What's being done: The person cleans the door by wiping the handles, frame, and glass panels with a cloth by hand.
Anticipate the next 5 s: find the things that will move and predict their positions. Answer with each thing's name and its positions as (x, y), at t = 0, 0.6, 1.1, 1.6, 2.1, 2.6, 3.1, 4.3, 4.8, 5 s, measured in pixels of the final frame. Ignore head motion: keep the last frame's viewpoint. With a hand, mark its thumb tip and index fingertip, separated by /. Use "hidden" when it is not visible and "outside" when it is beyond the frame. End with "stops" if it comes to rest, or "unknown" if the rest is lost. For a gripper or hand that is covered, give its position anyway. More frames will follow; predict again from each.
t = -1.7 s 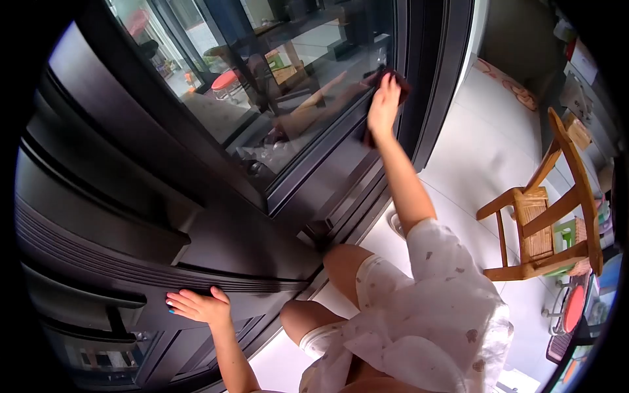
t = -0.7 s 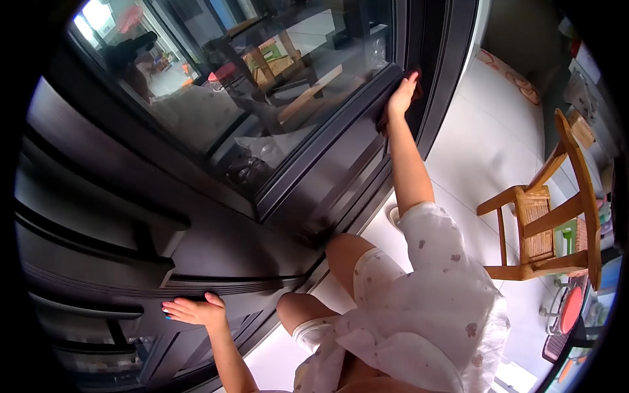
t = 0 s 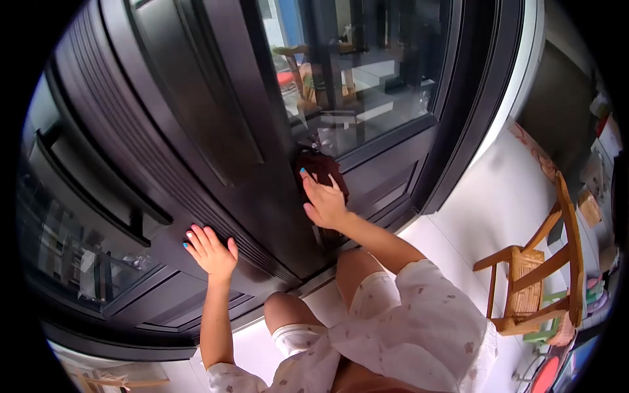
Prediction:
dark maroon cleaning cloth: (321, 175) (315, 145) (396, 41) (407, 58) (410, 76) (366, 134) (389, 121) hidden hidden hidden
right hand: (302, 201)/(299, 174) (288, 187)/(290, 146) (369, 49)/(386, 23) (371, 65)/(384, 46) (397, 85)/(408, 63) (361, 121)/(385, 112) (398, 100)/(414, 99) unknown

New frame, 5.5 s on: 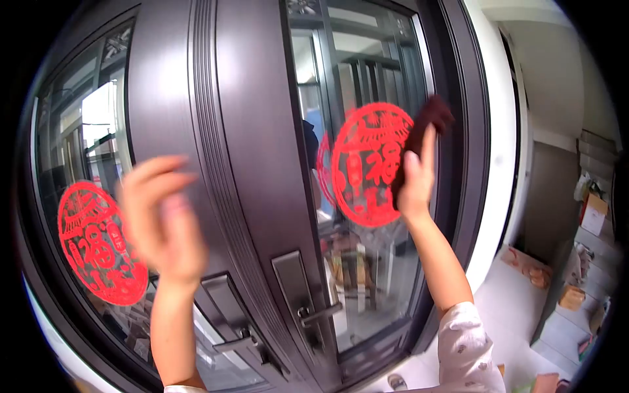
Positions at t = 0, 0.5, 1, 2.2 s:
dark maroon cleaning cloth: (423, 133) (303, 52) (322, 20) (292, 21)
left hand: (171, 194)/(172, 174) (291, 125)/(292, 102) (286, 139)/(292, 113) (287, 138)/(289, 116)
right hand: (411, 156)/(427, 127) (279, 28)/(289, 10) outside outside

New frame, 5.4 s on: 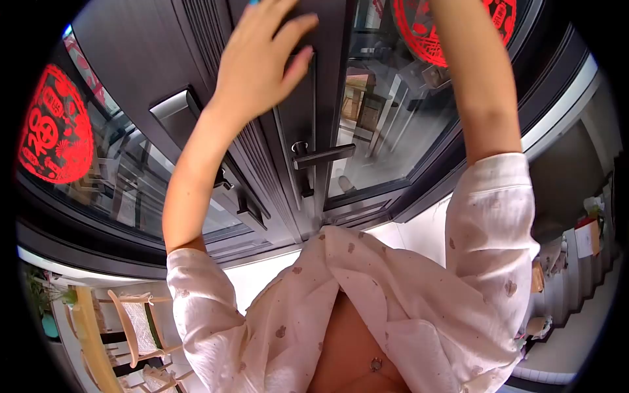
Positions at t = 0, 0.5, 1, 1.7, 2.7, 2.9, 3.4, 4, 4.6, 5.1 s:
dark maroon cleaning cloth: hidden hidden outside outside (533, 20) (528, 24) (469, 87) (375, 39) (355, 152) (367, 68)

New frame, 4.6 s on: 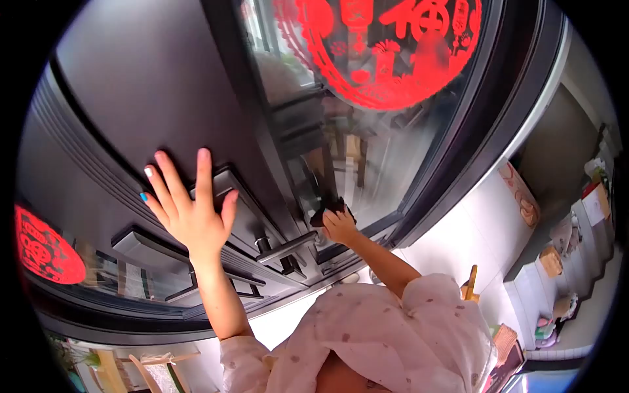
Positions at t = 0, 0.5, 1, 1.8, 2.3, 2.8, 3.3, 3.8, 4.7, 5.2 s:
dark maroon cleaning cloth: (331, 212) (306, 148) (438, 119) (404, 176) (367, 143) (394, 201) (362, 148) (335, 240) (330, 248) (320, 210)
right hand: (316, 225)/(313, 211) (286, 165)/(286, 123) (446, 106)/(464, 91) (419, 165)/(430, 162) (358, 144)/(380, 126) (409, 189)/(408, 185) (354, 154)/(375, 138) (352, 231)/(359, 230) (338, 240)/(347, 239) (298, 221)/(302, 208)

